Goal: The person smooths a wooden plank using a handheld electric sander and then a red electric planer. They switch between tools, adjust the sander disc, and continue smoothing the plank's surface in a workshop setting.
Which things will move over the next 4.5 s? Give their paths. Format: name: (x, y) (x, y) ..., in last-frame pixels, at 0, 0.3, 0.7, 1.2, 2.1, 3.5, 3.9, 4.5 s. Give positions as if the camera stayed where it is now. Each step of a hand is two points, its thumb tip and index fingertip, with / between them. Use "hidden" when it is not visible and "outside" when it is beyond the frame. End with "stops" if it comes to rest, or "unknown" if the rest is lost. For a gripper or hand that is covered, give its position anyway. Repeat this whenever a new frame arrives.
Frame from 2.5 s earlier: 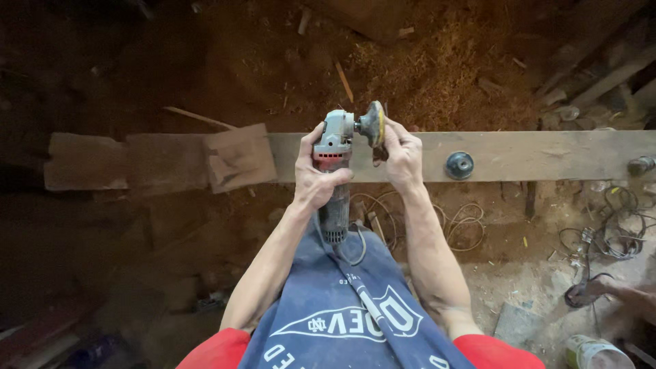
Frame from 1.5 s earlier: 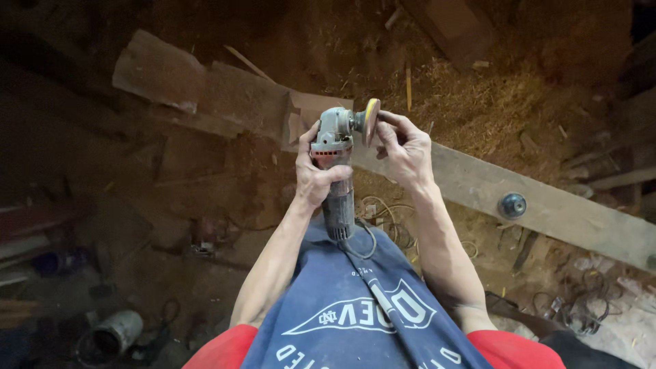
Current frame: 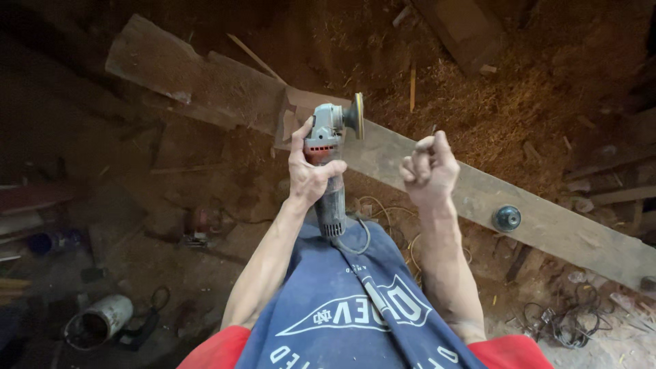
grey and red electric disc sander: (327, 159) (329, 162) (370, 145) (380, 167) (342, 198) (354, 186) (313, 191) (347, 191)
square wooden panel with raised center: (305, 118) (305, 118) (305, 118) (305, 118) (341, 108) hidden (337, 113) (346, 109)
left hand: (342, 168)/(316, 122) (348, 167)/(317, 124) (382, 209)/(356, 165) (381, 222)/(359, 183) (325, 118)/(326, 103) unknown
right hand: (436, 131)/(410, 143) (355, 167)/(350, 154) (370, 150)/(367, 138) (379, 168)/(381, 171) (325, 196)/(345, 189) (335, 184)/(356, 178) (301, 193)/(328, 175) (334, 191)/(356, 182)

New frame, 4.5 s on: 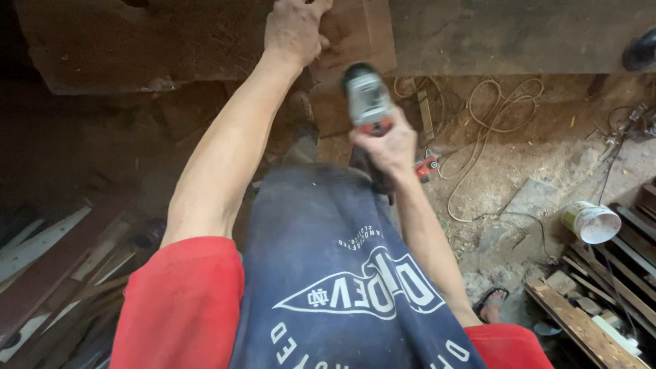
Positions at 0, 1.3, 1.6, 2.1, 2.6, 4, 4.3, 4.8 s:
grey and red electric disc sander: (375, 125) (368, 129) (347, 136) (350, 144) (359, 140) (410, 123) (413, 144) (369, 145)
square wooden panel with raised center: (345, 29) (327, 36) (332, 36) (339, 37) (347, 36) (347, 44) (362, 59) (377, 61)
left hand: (325, 41)/(324, 4) (339, 45)/(325, 2) (340, 44)/outside (339, 47)/outside (339, 46)/outside (335, 49)/outside (342, 61)/(293, 25) (348, 52)/(337, 5)
right hand: (359, 133)/(383, 107) (344, 139)/(371, 111) (328, 146)/(355, 110) (334, 154)/(360, 119) (343, 151)/(367, 116) (390, 133)/(404, 118) (395, 151)/(411, 135) (354, 157)/(376, 119)

